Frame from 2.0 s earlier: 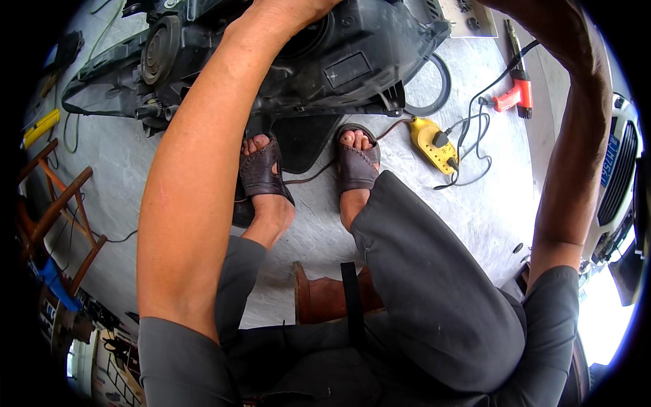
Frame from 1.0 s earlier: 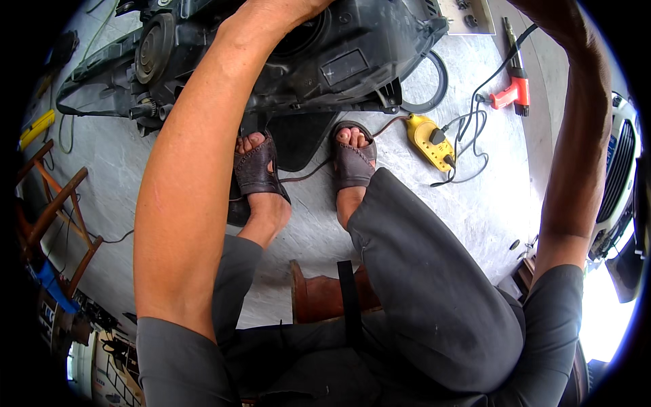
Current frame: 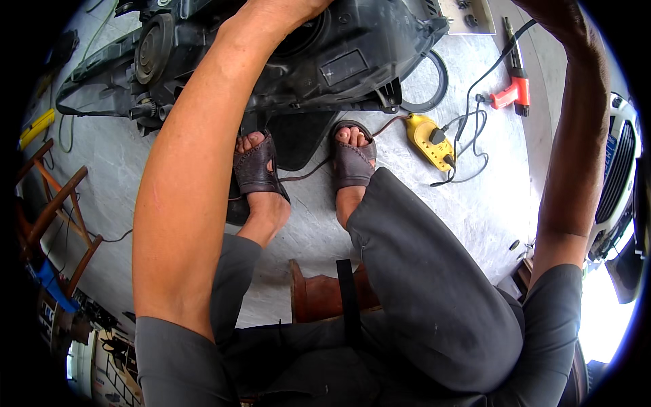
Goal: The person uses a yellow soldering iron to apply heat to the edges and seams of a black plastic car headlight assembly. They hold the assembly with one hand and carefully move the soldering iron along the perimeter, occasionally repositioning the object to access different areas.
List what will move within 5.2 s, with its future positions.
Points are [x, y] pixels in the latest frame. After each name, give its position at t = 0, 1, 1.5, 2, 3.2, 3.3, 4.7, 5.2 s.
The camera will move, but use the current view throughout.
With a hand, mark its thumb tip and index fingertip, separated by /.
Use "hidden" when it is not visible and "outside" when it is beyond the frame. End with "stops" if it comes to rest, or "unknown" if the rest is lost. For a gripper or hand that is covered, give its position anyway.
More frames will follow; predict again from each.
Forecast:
right hand: outside outside outside outside [501, 15]/[497, 7] [504, 18]/[502, 9] [500, 15]/[492, 5] [502, 17]/[495, 8]

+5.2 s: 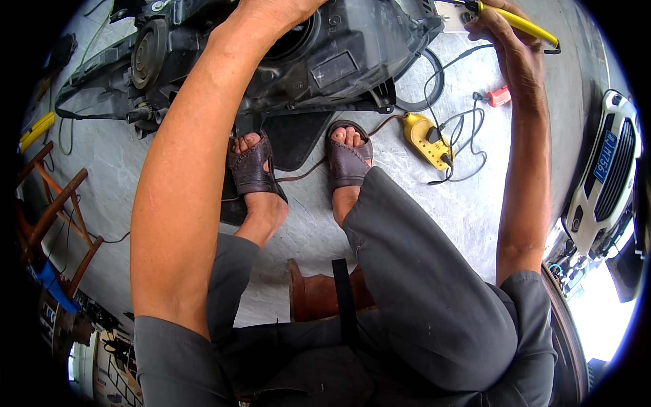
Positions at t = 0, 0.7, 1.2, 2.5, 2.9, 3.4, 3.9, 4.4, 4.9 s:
yellow soldering iron: [498, 13] [508, 13] [508, 15] [560, 1] [501, 22] [505, 47] [493, 49] [498, 55] [492, 62]
black plastic car headlight assembly: [288, 58] [290, 57] hidden [292, 60] [290, 60] [296, 64] [297, 64] [302, 64] [303, 64]
right hand: [488, 10]/[481, 1] [493, 6]/outside [492, 7]/outside outside [488, 18]/[485, 7] [493, 46]/[490, 29] [477, 40]/[473, 29] [482, 45]/[481, 33] [472, 46]/[471, 41]

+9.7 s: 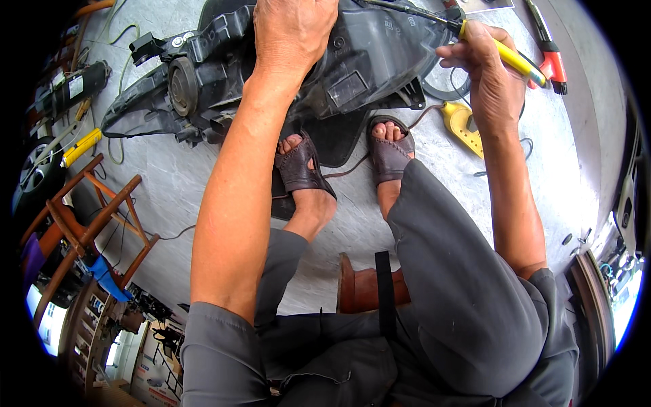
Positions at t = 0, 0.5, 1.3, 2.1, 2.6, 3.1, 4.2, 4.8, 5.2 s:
yellow soldering iron: [495, 46] [483, 35] [484, 27] [497, 25] [512, 28] [510, 18] [497, 5] [505, 2] [503, 3]
right hand: [474, 33]/[465, 29] [473, 28]/[461, 21] [469, 22]/[463, 13] [485, 20]/[484, 11] [489, 22]/[491, 8] [478, 7]/[480, 1] [482, 3]/outside stops

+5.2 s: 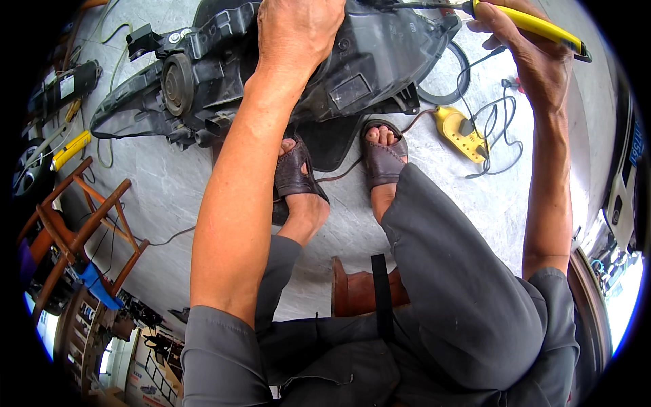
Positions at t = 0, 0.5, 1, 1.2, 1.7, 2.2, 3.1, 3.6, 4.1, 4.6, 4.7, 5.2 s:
yellow soldering iron: [503, 13] [513, 21] [504, 30] [505, 29] [502, 29] [505, 24] [516, 17] [516, 19] [517, 31] [506, 31] [504, 27] [502, 8]
right hand: [484, 9]/outside [489, 19]/[492, 2] [489, 33]/[485, 16] [493, 34]/[490, 15] [487, 30]/[481, 15] [487, 17]/[485, 6] [499, 11]/[496, 4] [499, 15]/[496, 7] [509, 38]/[503, 13] [501, 43]/[495, 16] [494, 40]/[486, 13] [492, 18]/outside

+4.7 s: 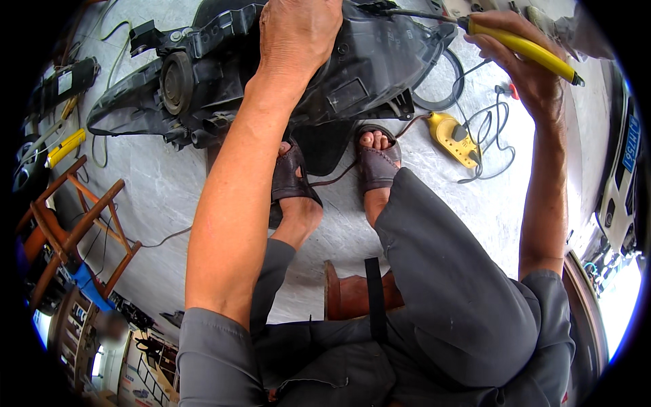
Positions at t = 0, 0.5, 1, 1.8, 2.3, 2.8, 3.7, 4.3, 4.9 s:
yellow soldering iron: [493, 34] [492, 15] [492, 9] [496, 7] [497, 14] [495, 25] [486, 46] [488, 44] [494, 25]
right hand: [483, 46]/[477, 20] [482, 25]/[476, 4] [488, 14]/outside [491, 9]/outside [490, 16]/[481, 2] [486, 23]/[479, 10] [472, 38]/[460, 30] [476, 40]/[467, 30] [480, 22]/[477, 12]

